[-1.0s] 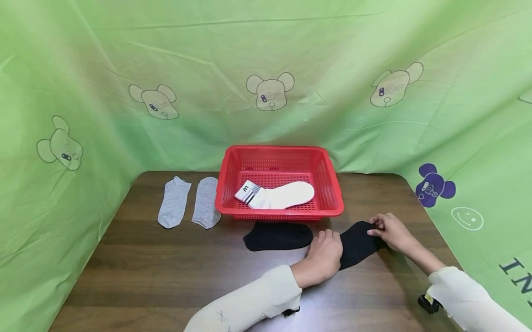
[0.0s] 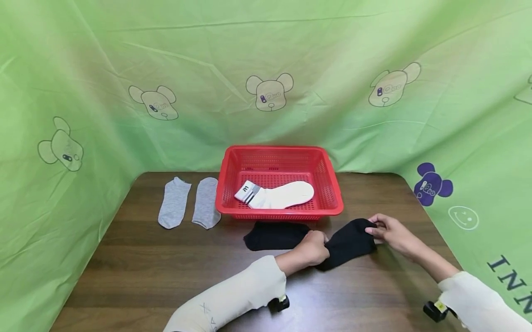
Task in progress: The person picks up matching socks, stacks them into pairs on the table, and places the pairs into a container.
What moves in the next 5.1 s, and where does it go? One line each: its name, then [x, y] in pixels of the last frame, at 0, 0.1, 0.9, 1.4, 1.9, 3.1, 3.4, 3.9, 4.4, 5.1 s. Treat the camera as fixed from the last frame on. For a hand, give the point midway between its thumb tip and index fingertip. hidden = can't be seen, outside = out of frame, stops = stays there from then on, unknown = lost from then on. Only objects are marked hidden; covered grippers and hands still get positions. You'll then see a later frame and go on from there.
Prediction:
black ankle sock: [347, 243] [345, 243] [297, 258] [285, 272] [286, 274] [286, 273] [287, 273] [292, 268] stops
left hand: [330, 255] [329, 253] [277, 257] [264, 269] [263, 267] [265, 285] [266, 282] [268, 264] stops
right hand: [373, 230] [371, 230] [336, 256] [323, 270] [322, 268] [312, 283] [318, 281] [326, 262] [322, 253] [320, 257]

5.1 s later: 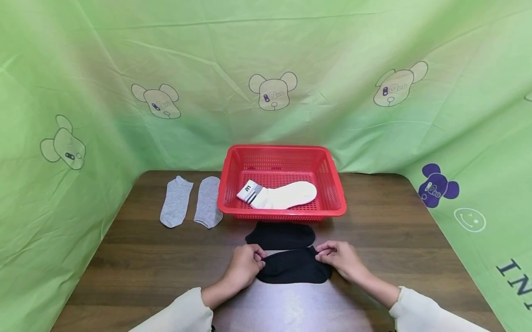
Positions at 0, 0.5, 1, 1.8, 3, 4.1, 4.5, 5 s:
black ankle sock: [293, 267] [296, 267] [314, 261] [293, 266] [285, 257] [282, 236] [282, 236] [281, 241]
left hand: [268, 265] [273, 259] [308, 264] [300, 265] [264, 246] [257, 234] [258, 236] [257, 241]
right hand: [323, 259] [326, 259] [333, 256] [308, 256] [325, 263] [317, 232] [317, 232] [313, 240]

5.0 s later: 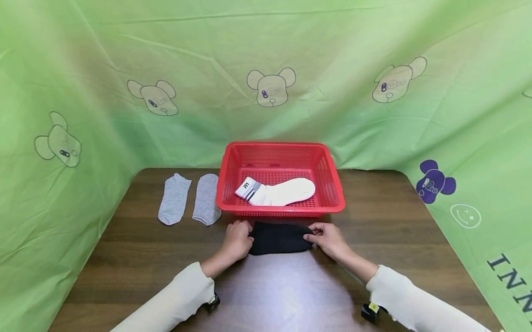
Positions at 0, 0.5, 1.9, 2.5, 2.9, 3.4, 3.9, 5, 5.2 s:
black ankle sock: [280, 238] [283, 248] [280, 177] [277, 189] stops
black ankle sock: [280, 240] [283, 250] [280, 180] hidden hidden hidden hidden hidden hidden
left hand: [256, 239] [259, 247] [257, 175] [252, 189] [254, 191] [254, 178] [204, 185] [213, 224] [221, 230]
right hand: [311, 237] [317, 244] [315, 175] [308, 185] [308, 189] [312, 186] [326, 195] [338, 215] [338, 214]

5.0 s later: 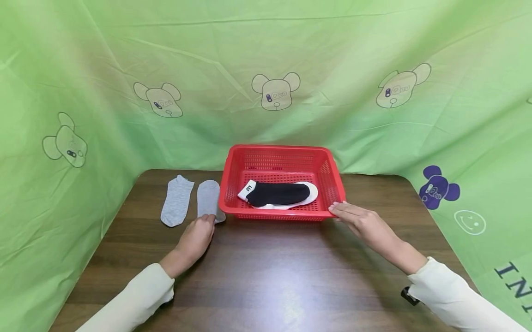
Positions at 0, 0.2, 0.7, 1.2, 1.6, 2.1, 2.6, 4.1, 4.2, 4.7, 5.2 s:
gray ankle sock: [209, 201] [209, 210] [234, 235] [241, 241] [240, 241] [240, 242] [255, 244] [284, 250] [285, 250] stops
left hand: [216, 226] [224, 232] [262, 248] [225, 229] [217, 221] [219, 231] [235, 231] [267, 243] [271, 248] [267, 260] [265, 252]
right hand: [341, 218] [341, 218] [341, 218] [315, 227] [271, 241] [266, 247] [284, 242] [312, 249] [311, 255] [318, 263] [320, 254]

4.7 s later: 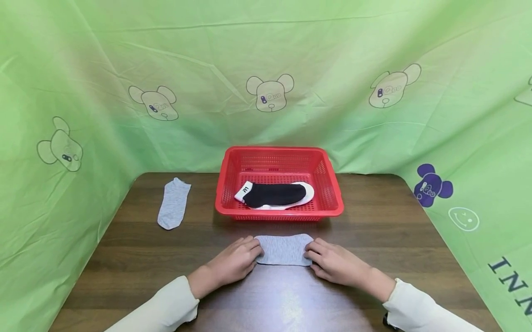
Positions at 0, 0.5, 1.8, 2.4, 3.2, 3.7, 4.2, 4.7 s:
gray ankle sock: [283, 250] [285, 249] [285, 243] [288, 245] [292, 239] [288, 243] [284, 244] [277, 238]
left hand: [264, 260] [262, 252] [261, 235] [267, 237] [305, 239] [294, 236] [267, 231] [254, 235]
right hand: [314, 262] [316, 253] [317, 238] [318, 239] [303, 233] [298, 240] [309, 255] [312, 238]

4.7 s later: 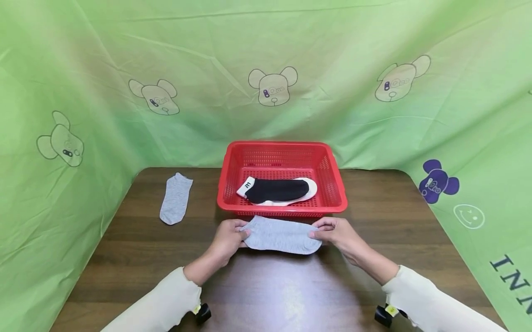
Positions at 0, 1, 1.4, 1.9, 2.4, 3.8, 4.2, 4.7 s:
gray ankle sock: [175, 198] [175, 198] [175, 198] [176, 197] [182, 216] [217, 248] stops
left hand: [257, 232] [249, 232] [196, 218] [178, 222] [208, 235] [193, 223] [193, 232] [192, 236]
right hand: [315, 235] [318, 231] [340, 223] [340, 216] [341, 215] [267, 243] [240, 253] [243, 255]

